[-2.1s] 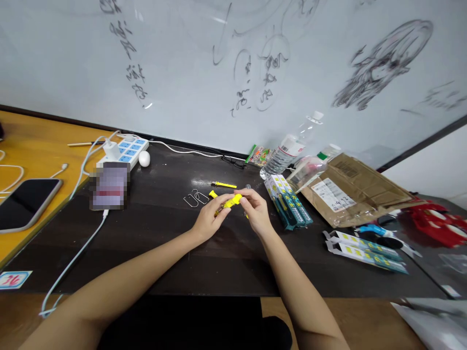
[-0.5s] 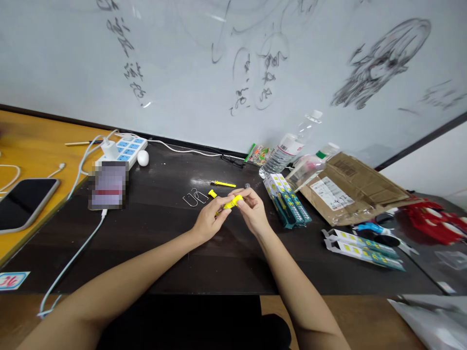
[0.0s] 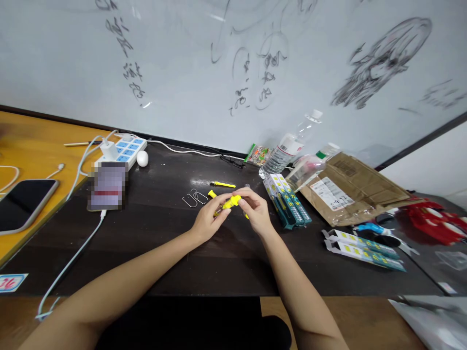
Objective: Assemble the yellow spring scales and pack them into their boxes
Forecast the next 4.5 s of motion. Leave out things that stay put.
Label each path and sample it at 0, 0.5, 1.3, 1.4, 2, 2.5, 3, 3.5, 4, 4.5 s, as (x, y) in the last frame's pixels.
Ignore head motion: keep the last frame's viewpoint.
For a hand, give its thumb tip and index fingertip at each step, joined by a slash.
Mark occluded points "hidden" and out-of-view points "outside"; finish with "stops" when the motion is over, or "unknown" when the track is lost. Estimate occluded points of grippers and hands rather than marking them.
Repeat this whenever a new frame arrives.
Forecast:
yellow spring scale: (219, 211) (218, 211) (218, 211) (218, 211) (218, 211) (216, 209) (186, 196) stops
left hand: (242, 204)/(247, 190) (243, 205)/(248, 193) (242, 206)/(248, 194) (242, 205)/(248, 193) (242, 204)/(248, 192) (239, 202)/(243, 188) (205, 178)/(202, 167) stops
right hand: (254, 195)/(248, 191) (252, 196)/(251, 193) (251, 199)/(250, 194) (251, 198)/(251, 195) (249, 196)/(251, 194) (247, 194)/(247, 190) (233, 200)/(229, 198) (212, 189)/(213, 186) (210, 187)/(212, 185) (217, 181)/(214, 178)

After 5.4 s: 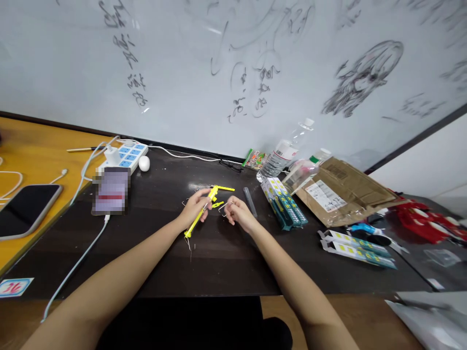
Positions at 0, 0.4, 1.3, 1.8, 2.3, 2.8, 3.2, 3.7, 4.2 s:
yellow spring scale: (201, 212) (210, 220) (207, 219) (207, 219) (205, 227) (205, 228) (204, 230) (206, 226) (206, 226)
metal wire loop handle: (224, 210) (232, 212) (227, 210) (224, 212) (226, 213) (227, 215) (225, 215) (229, 200) (230, 199)
left hand: (225, 192)/(226, 185) (238, 203)/(236, 197) (238, 205)/(233, 197) (236, 204)/(233, 194) (235, 212)/(237, 204) (235, 213)/(236, 208) (238, 208)/(233, 211) (235, 199)/(231, 203) (234, 199)/(233, 207)
right hand: (240, 198)/(242, 198) (243, 200)/(238, 196) (242, 199)/(244, 203) (239, 204)/(240, 207) (240, 203)/(238, 204) (240, 205)/(235, 204) (238, 207)/(235, 204) (234, 201)/(237, 206) (236, 203)/(240, 206)

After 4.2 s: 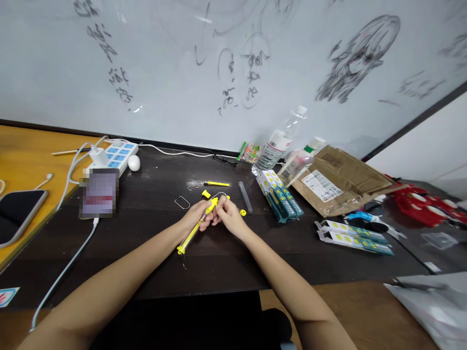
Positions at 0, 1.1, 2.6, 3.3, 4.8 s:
left hand: (227, 197)/(226, 205) (229, 196)/(225, 201) (229, 196)/(229, 201) (229, 198)/(228, 202) (233, 205)/(233, 191)
right hand: (228, 200)/(233, 203) (230, 201)/(237, 205) (230, 197)/(232, 203) (228, 199)/(231, 205) (239, 192)/(233, 195)

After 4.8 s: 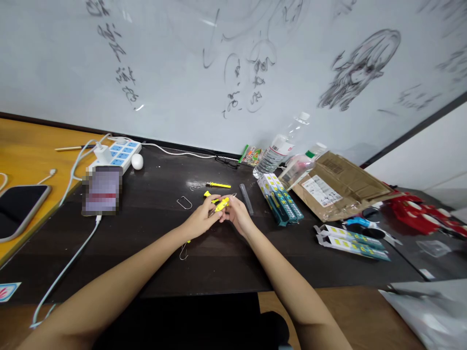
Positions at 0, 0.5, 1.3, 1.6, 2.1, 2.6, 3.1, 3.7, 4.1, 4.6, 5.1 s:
yellow spring scale: (207, 220) (218, 209) (240, 200) (240, 202) (239, 203) (244, 201) (241, 203) (247, 201) (244, 201) (214, 197) (213, 197)
metal wire loop handle: (231, 197) (238, 189) (257, 173) (256, 173) (254, 174) (258, 173) (255, 174) hidden hidden hidden hidden
left hand: (235, 206)/(236, 192) (237, 202)/(237, 196) (244, 220)/(244, 209) (246, 222)/(248, 219) (247, 225)/(243, 225) (245, 230)/(245, 203) (243, 234)/(246, 202) (243, 240)/(249, 207) (248, 240)/(251, 212) (232, 201)/(232, 205) (231, 200)/(231, 201)
right hand: (242, 193)/(236, 195) (250, 188)/(247, 188) (265, 180)/(256, 179) (264, 181)/(255, 181) (261, 183)/(254, 183) (269, 178)/(261, 179) (266, 179)/(258, 181) (269, 178)/(261, 180) (263, 179)/(256, 181) (269, 201)/(269, 188) (355, 245)/(348, 232)

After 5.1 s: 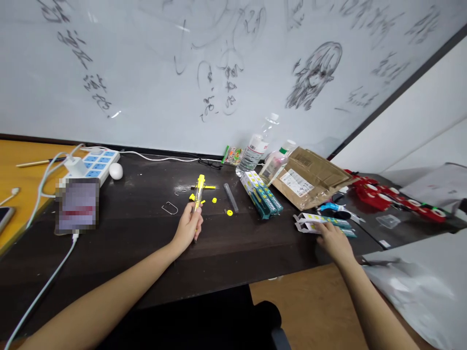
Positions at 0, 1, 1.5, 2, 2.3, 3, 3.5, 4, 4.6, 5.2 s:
yellow spring scale: (198, 201) (191, 191) (185, 211) (184, 204) (188, 214) (175, 232) (187, 240) (197, 235) (212, 234) (210, 236)
metal wire loop handle: hidden hidden hidden (217, 204) (223, 219) (190, 234) (196, 236) hidden hidden hidden
long teal and white box: (326, 229) (248, 226) (233, 236) (240, 239) (241, 242) (240, 240) (234, 245) (230, 256) stops
left hand: (216, 202)/(216, 203) (206, 190)/(205, 189) (202, 209)/(195, 205) (191, 206)/(202, 196) (187, 207)/(207, 206) (177, 223)/(198, 225) (193, 227)/(210, 231) (212, 228)/(207, 218) (206, 222)/(208, 212) (214, 223)/(212, 226)
right hand: (332, 229)/(325, 218) (246, 216)/(245, 206) (234, 226)/(227, 213) (224, 220)/(229, 210) (225, 217)/(227, 211) (220, 234)/(223, 215) (219, 236)/(219, 223) (217, 234)/(215, 225) (222, 224)/(214, 218) (218, 229)/(214, 219)

